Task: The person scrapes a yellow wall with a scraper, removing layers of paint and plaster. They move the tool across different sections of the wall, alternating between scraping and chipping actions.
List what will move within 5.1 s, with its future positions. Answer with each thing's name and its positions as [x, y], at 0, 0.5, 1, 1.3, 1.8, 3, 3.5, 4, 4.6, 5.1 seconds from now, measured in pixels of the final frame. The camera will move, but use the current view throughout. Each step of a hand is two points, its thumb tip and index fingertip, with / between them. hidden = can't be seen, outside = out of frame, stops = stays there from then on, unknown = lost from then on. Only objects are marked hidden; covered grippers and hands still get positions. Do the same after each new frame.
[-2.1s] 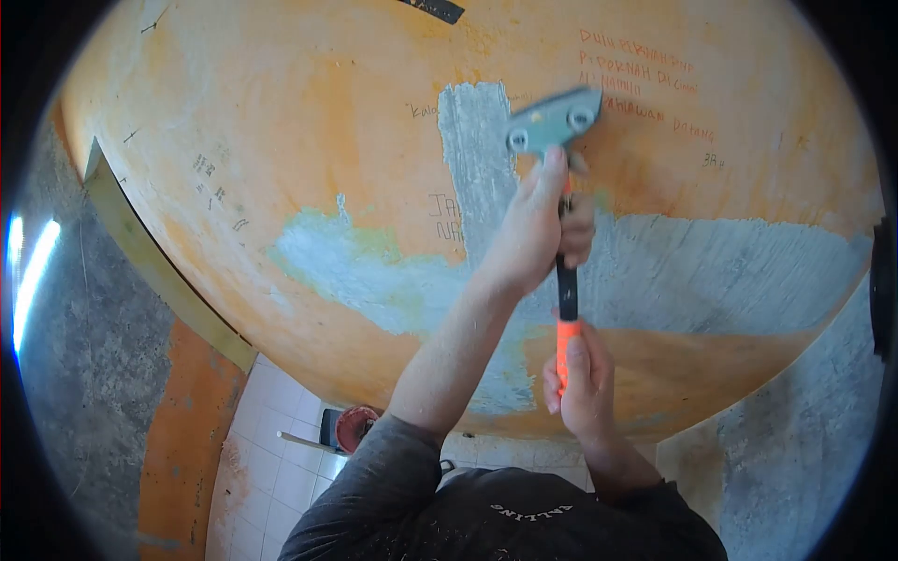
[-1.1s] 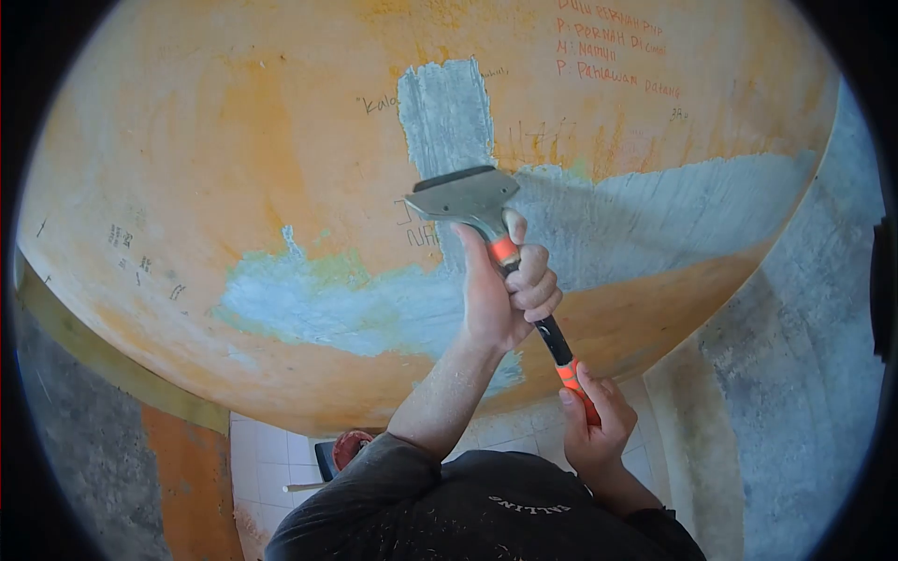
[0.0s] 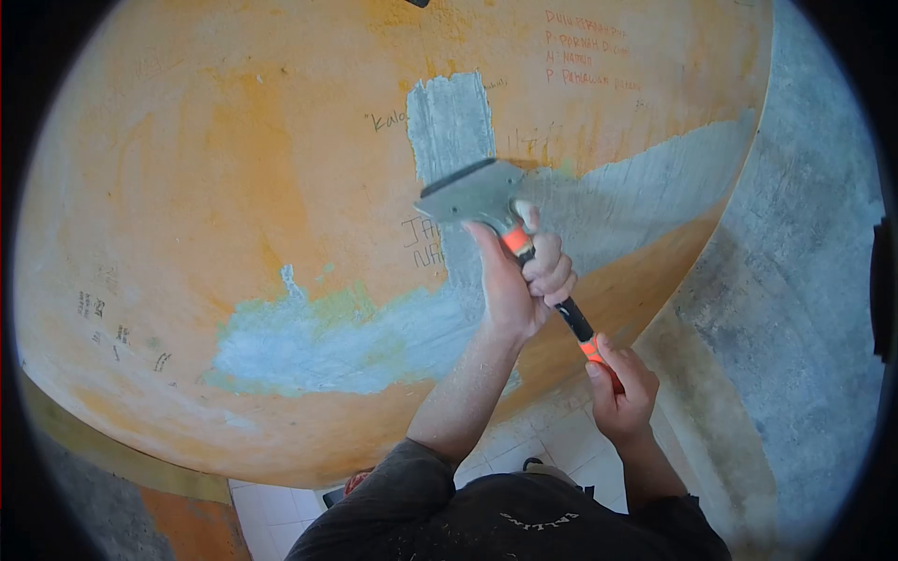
metal scraper with black and orange handle: [536, 269] [541, 272] [542, 260] [540, 265] [539, 289] [539, 268] [535, 285] [538, 250] [540, 265] [549, 219]
left hand: [463, 221]/[532, 225] [463, 228]/[533, 214] [464, 221]/[536, 210] [463, 229]/[535, 213] [468, 247]/[535, 241] [467, 220]/[537, 222] [465, 235]/[534, 238] [461, 196]/[537, 195] [468, 214]/[539, 216] [462, 161]/[545, 154]
right hand: [595, 363]/[601, 336] [605, 358]/[609, 332] [608, 349]/[611, 322] [604, 351]/[607, 323] [593, 376]/[597, 350] [597, 366]/[604, 338] [590, 382]/[596, 353] [599, 360]/[606, 328] [608, 366]/[612, 333] [620, 337]/[623, 302]

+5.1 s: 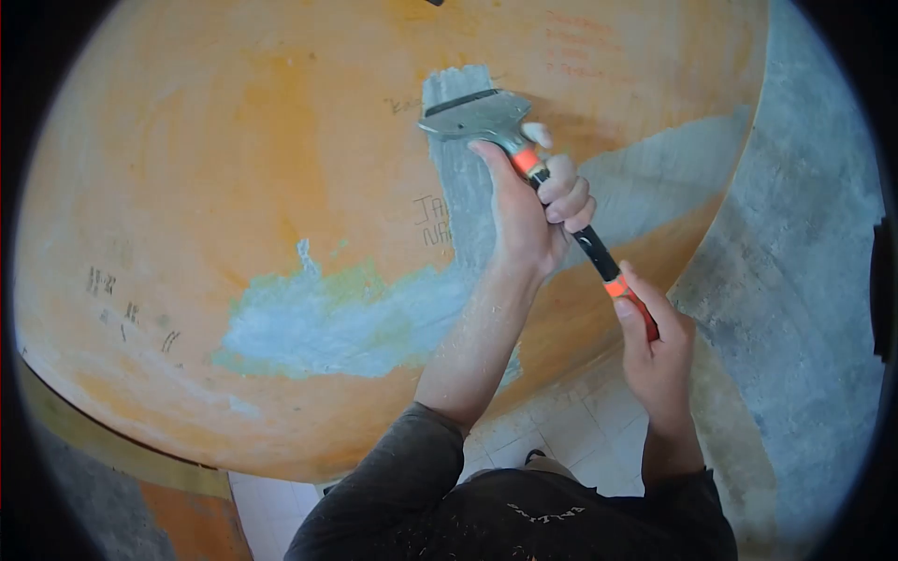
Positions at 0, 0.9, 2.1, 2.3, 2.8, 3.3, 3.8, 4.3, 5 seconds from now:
metal scraper with black and orange handle: [550, 194] [548, 207] [552, 160] [541, 245] [545, 282] [558, 268] [560, 250] [554, 266] [556, 252]
left hand: [471, 142]/[546, 135] [461, 145]/[534, 143] [468, 100]/[544, 94] [474, 194]/[538, 198] [496, 239]/[539, 238] [506, 215]/[550, 216] [507, 199]/[551, 198] [505, 213]/[548, 214] [508, 195]/[549, 199]
right hand: [618, 305]/[620, 272] [621, 309]/[624, 272] [625, 286]/[627, 252] [595, 345]/[601, 311] [590, 370]/[598, 347] [611, 363]/[615, 341] [616, 348]/[620, 326] [606, 363]/[612, 341] [611, 353]/[615, 330]

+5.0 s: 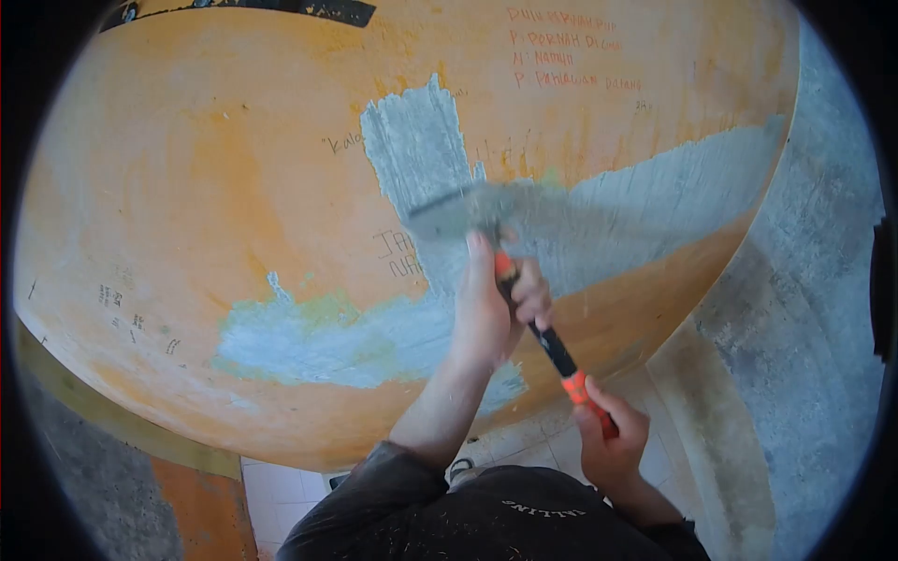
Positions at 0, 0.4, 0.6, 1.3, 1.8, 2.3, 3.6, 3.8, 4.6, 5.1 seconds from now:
metal scraper with black and orange handle: [522, 297] [522, 272] [522, 292] [526, 245] [526, 243] [526, 245] [518, 261] [520, 296] [531, 286] [521, 282]
left hand: [465, 234]/[517, 237] [455, 201]/[515, 202] [462, 227]/[518, 229] [460, 174]/[519, 173] [459, 161]/[517, 162] [461, 168]/[519, 167] [459, 185]/[512, 182] [466, 212]/[517, 211] [470, 215]/[514, 210] [462, 206]/[512, 200]
right hand: [580, 410]/[588, 385] [587, 397]/[595, 368] [586, 408]/[593, 380] [608, 378]/[614, 344] [611, 384]/[617, 345] [607, 375]/[614, 339] [590, 393]/[594, 359] [587, 404]/[592, 369] [621, 401]/[620, 368] [596, 400]/[597, 367]

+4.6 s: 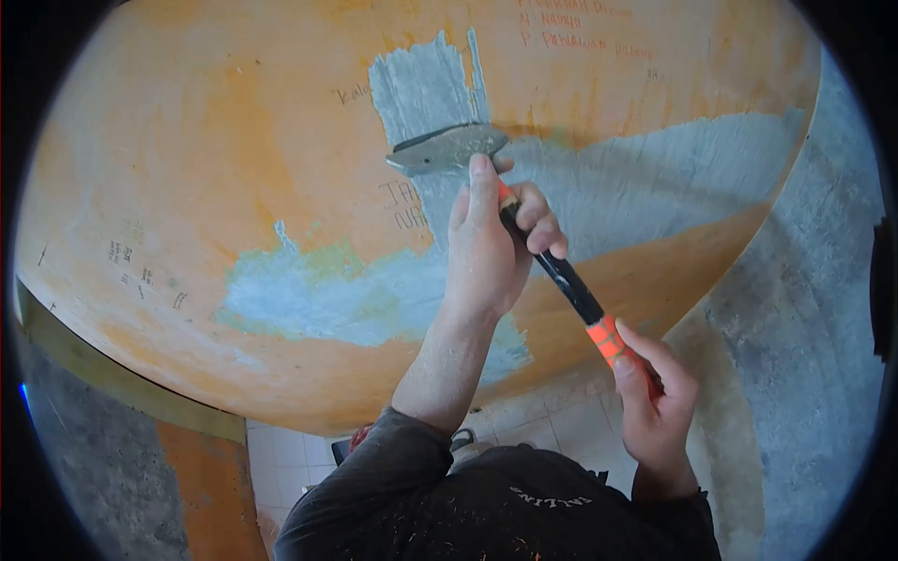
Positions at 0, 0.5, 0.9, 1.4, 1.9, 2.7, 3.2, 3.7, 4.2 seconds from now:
metal scraper with black and orange handle: [530, 236] [520, 231] [523, 216] [519, 197] [518, 215] [519, 164] [505, 190] [514, 178] [526, 274]
left hand: [471, 162]/[517, 161] [464, 153]/[515, 151] [469, 144]/[515, 147] [465, 117]/[516, 122] [466, 130]/[511, 145] [445, 73]/[499, 80] [445, 101]/[497, 109] [446, 80]/[501, 89] [482, 196]/[521, 203]
right hand: [619, 364]/[620, 330] [594, 362]/[596, 327] [594, 350]/[600, 314] [598, 344]/[603, 302] [599, 349]/[604, 308] [609, 323]/[611, 278] [596, 337]/[598, 291] [601, 333]/[604, 286] [581, 372]/[585, 339]

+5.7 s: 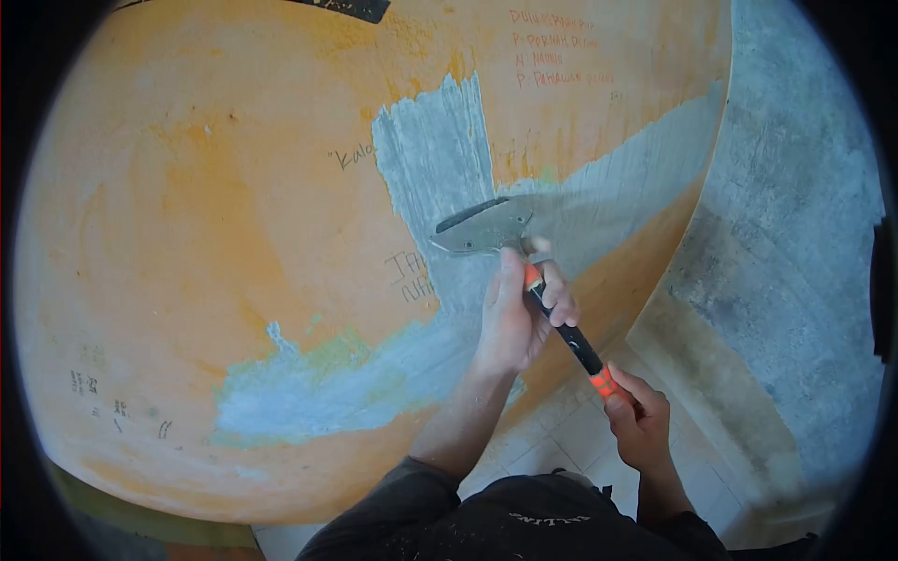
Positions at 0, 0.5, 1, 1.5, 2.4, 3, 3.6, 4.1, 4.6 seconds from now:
metal scraper with black and orange handle: [547, 300] [539, 271] [545, 296] [553, 292] [557, 288] [558, 279] [559, 276] [563, 265] [561, 281]
left hand: [498, 243]/[547, 239] [470, 218]/[524, 230] [483, 246]/[531, 261] [491, 240]/[541, 254] [492, 228]/[544, 239] [489, 223]/[543, 236] [488, 223]/[545, 237] [490, 200]/[547, 218] [494, 208]/[547, 227]
right hand: [614, 398]/[613, 367] [612, 387]/[612, 356] [618, 393]/[615, 362] [627, 392]/[626, 362] [627, 385]/[625, 355] [632, 382]/[630, 351] [635, 381]/[632, 350] [635, 372]/[631, 342] [629, 379]/[625, 352]

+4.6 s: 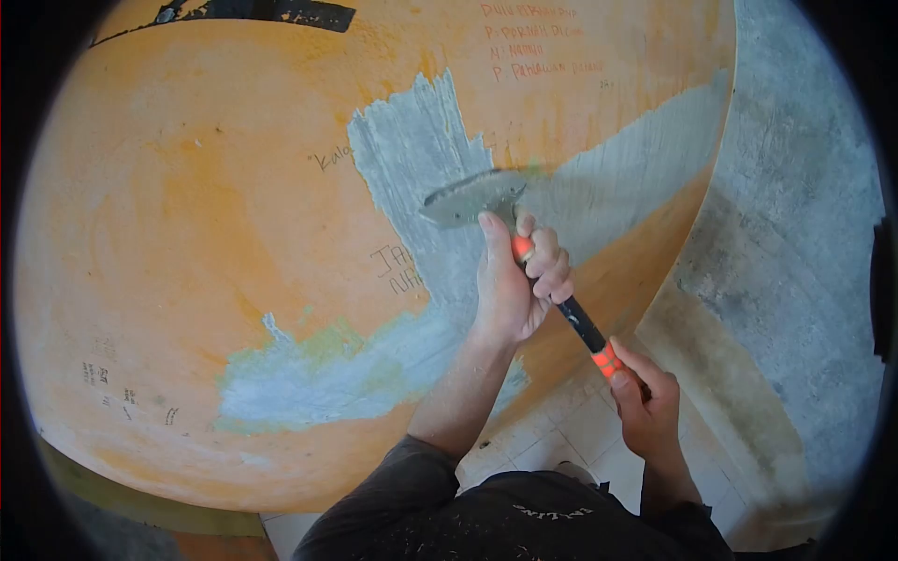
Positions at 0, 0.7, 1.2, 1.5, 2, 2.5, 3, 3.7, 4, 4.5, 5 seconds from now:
metal scraper with black and orange handle: [543, 273] [547, 238] [548, 263] [550, 259] [549, 227] [547, 215] [544, 252] [550, 211] [547, 207] [551, 215] [557, 339]
left hand: [473, 201]/[526, 219] [462, 166]/[525, 185] [477, 196]/[533, 216] [473, 181]/[530, 200] [461, 152]/[526, 170] [458, 134]/[521, 159] [458, 173]/[519, 196] [458, 120]/[521, 142] [457, 122]/[519, 146] [469, 124]/[528, 151] [519, 291]/[548, 291]
right hand: [616, 375]/[613, 346] [626, 356]/[623, 324] [629, 373]/[623, 342] [630, 366]/[625, 331] [641, 347]/[633, 314] [638, 337]/[631, 298] [634, 368]/[626, 327] [645, 340]/[634, 295] [647, 325]/[634, 281] [629, 337]/[617, 296] [595, 404]/[577, 385]

